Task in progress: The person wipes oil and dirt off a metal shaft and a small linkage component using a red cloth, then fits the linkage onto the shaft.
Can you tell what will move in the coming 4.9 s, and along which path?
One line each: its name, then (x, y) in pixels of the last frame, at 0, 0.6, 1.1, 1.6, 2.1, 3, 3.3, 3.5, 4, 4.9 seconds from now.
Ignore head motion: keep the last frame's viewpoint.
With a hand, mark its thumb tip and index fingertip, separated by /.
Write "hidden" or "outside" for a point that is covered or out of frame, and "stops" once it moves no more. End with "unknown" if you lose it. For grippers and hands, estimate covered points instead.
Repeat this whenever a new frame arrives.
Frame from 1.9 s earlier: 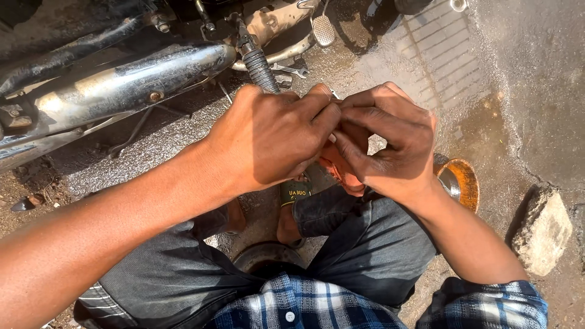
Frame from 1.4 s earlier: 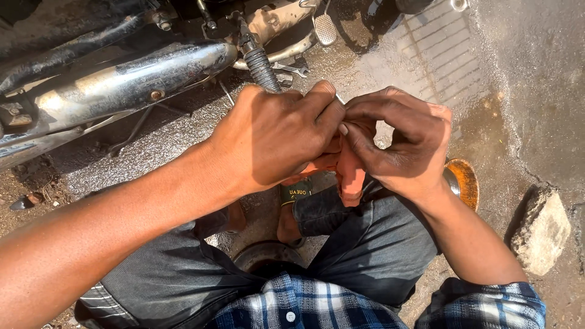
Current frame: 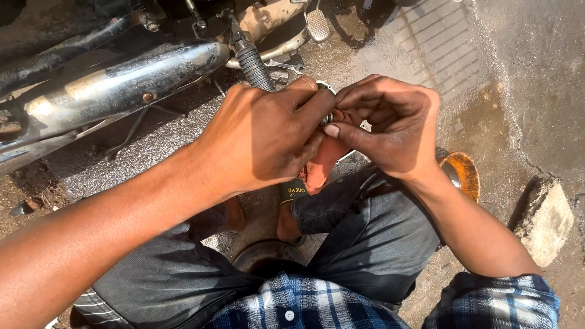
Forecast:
red cloth: (324, 160) (338, 165) (350, 173) (366, 166) (352, 160) (349, 170) (357, 177) (355, 179) (352, 172) (376, 126)
metal shaft with lever arm: (325, 119) (310, 114) (302, 100) (301, 117) (305, 129) (303, 130) (298, 124) (303, 119) (317, 120) (300, 122)
small coil spring: (327, 118) (322, 111) (311, 97) (311, 118) (308, 128) (313, 130) (314, 124) (318, 118) (326, 117) hidden
left hand: (317, 136)/(318, 107) (311, 127)/(309, 112) (306, 109)/(304, 93) (307, 126)/(309, 100) (312, 131)/(301, 113) (315, 146)/(328, 117) (320, 143)/(328, 111) (323, 135)/(332, 102) (331, 127)/(337, 104) (294, 133)/(299, 117)
right hand: (334, 127)/(340, 106) (342, 122)/(337, 105) (335, 149)/(327, 114) (334, 176)/(334, 127) (338, 171)/(338, 122) (343, 164)/(339, 128) (342, 161)/(342, 131) (342, 159)/(341, 126) (344, 135)/(343, 119) (417, 57)/(414, 70)

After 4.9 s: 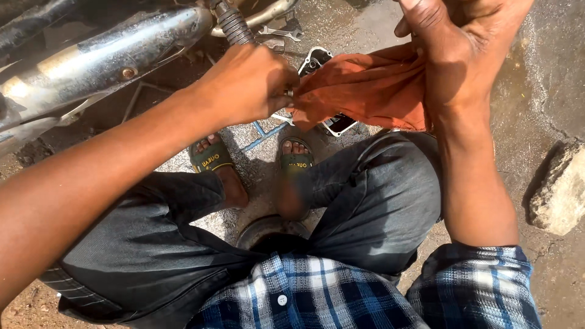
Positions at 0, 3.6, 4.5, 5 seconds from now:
red cloth: (366, 90) (294, 78) (246, 77) (246, 122)
metal shaft with lever arm: (290, 92) hidden outside outside
left hand: (285, 105)/(289, 87) (310, 16)/(296, 23) (262, 36)/(296, 23) outside
right hand: outside/(407, 15) (328, 167)/(324, 166) (277, 133)/(258, 56) (300, 161)/(282, 152)

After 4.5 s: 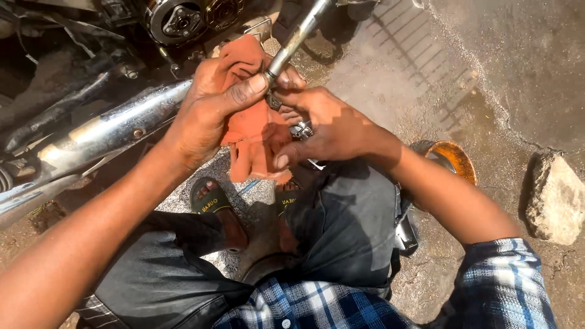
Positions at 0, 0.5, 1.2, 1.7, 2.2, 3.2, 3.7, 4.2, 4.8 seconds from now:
red cloth: (251, 114) (251, 153) (289, 108) (267, 107) (284, 63) (279, 55) (301, 83) (284, 119) (288, 134)
metal shaft with lever arm: (292, 44) outside (316, 85) (301, 74) (305, 77) (301, 78) (267, 98) (260, 114) (277, 111)
left hand: (262, 85)/(285, 76) (198, 30)/(220, 21) (283, 119)/(294, 100) (277, 105)/(265, 54) (275, 91)/(262, 72) (263, 105)/(259, 87) (271, 113)/(270, 89) (259, 129)/(259, 101) (263, 120)/(268, 96)
right hand: (276, 160)/(258, 102) (297, 182)/(281, 176) (295, 146)/(285, 99) (296, 122)/(279, 45) (303, 125)/(296, 42) (324, 123)/(305, 41) (365, 78)/(327, 96) (296, 121)/(278, 57) (319, 85)/(300, 100)

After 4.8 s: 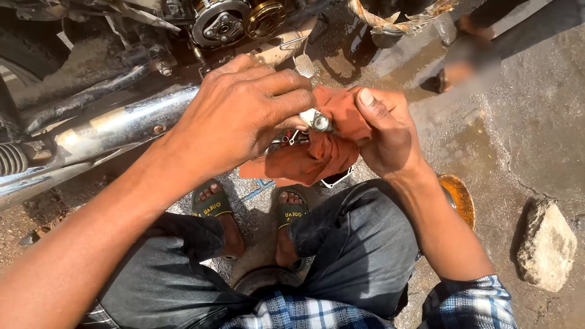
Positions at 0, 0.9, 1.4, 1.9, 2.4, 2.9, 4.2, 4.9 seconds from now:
red cloth: (322, 144) (313, 150) (320, 115) (329, 159) (305, 174) (316, 181) (325, 154) (329, 174)
metal shaft with lever arm: (316, 120) (314, 118) (311, 117) (315, 149) (307, 132) (310, 130) (319, 123) (330, 118)
left hand: (303, 128)/(311, 105) (292, 127)/(289, 114) (304, 130)/(300, 127) (303, 152)/(323, 128) (325, 131)/(310, 111) (267, 97)/(305, 74) (299, 134)/(315, 128) (290, 98)/(311, 55)
right hand: (362, 100)/(337, 112) (316, 135)/(312, 119) (319, 127)/(312, 95) (319, 142)/(301, 132) (300, 158)/(297, 146) (309, 155)/(300, 153) (316, 128)/(310, 129) (331, 141)/(321, 138)

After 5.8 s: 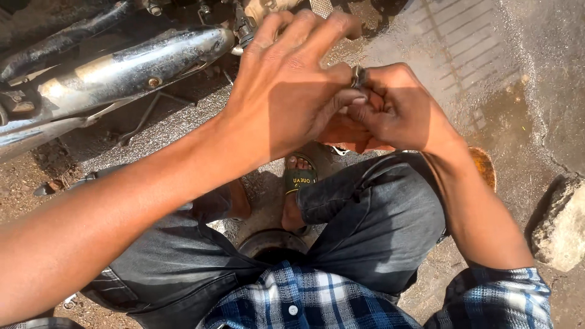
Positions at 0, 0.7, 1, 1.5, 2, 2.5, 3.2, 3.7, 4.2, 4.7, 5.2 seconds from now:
red cloth: (352, 133) (356, 117) (348, 126) (330, 147) (356, 112) (350, 129) (412, 64) (403, 36) (351, 98) (363, 69) (374, 160)
metal shaft with lever arm: (356, 79) (362, 63) (349, 73) (329, 88) (370, 57) (350, 69) (368, 92) (369, 105) (353, 130) (357, 109) (371, 167)
left hand: (351, 99)/(340, 78) (355, 85)/(347, 74) (378, 110)/(401, 62) (357, 59)/(362, 29) (354, 97)/(340, 72) (346, 70)/(340, 42) (358, 59)/(323, 34) (363, 90)/(341, 53) (360, 113)/(352, 74) (342, 118)/(350, 80) (407, 175)/(413, 146)
right hand: (352, 106)/(343, 104) (356, 78)/(347, 69) (348, 98)/(324, 80) (326, 118)/(334, 118) (362, 76)/(352, 63) (360, 80)/(340, 68) (461, 40)/outside (392, 89)/(401, 10) (358, 111)/(348, 40) (339, 119)/(346, 33) (380, 151)/(371, 91)

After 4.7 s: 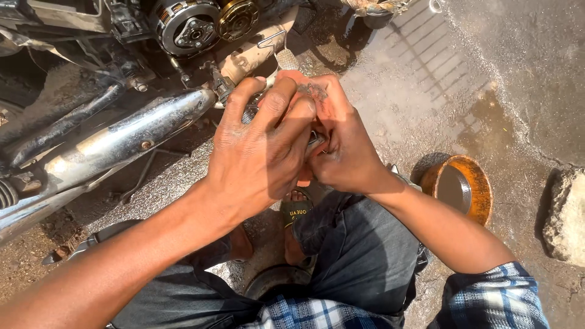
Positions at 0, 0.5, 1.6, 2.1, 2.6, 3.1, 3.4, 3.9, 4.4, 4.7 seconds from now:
red cloth: (313, 105) (345, 179) (331, 130) (354, 100) (355, 104) (376, 114) (336, 144) (345, 108) (356, 100) (393, 109)
metal shaft with lever arm: (315, 140) (338, 188) (337, 169) (330, 178) (324, 225) (345, 180) (314, 175) (307, 120) (305, 126) (312, 129)
left hand: (303, 150)/(302, 117) (362, 192)/(360, 166) (328, 176)/(319, 130) (326, 179)/(319, 176) (335, 196)/(321, 203) (329, 197)/(322, 203) (323, 164)/(337, 130) (296, 146)/(297, 118) (298, 143)/(301, 121) (304, 144)/(305, 126)
right hand: (304, 150)/(290, 80) (349, 170)/(331, 118) (364, 117)/(363, 117) (366, 102)/(343, 89) (371, 109)/(359, 91) (415, 113)/(343, 68) (328, 160)/(311, 125) (348, 117)/(340, 99) (346, 111)/(358, 71) (433, 69)/(419, 57)

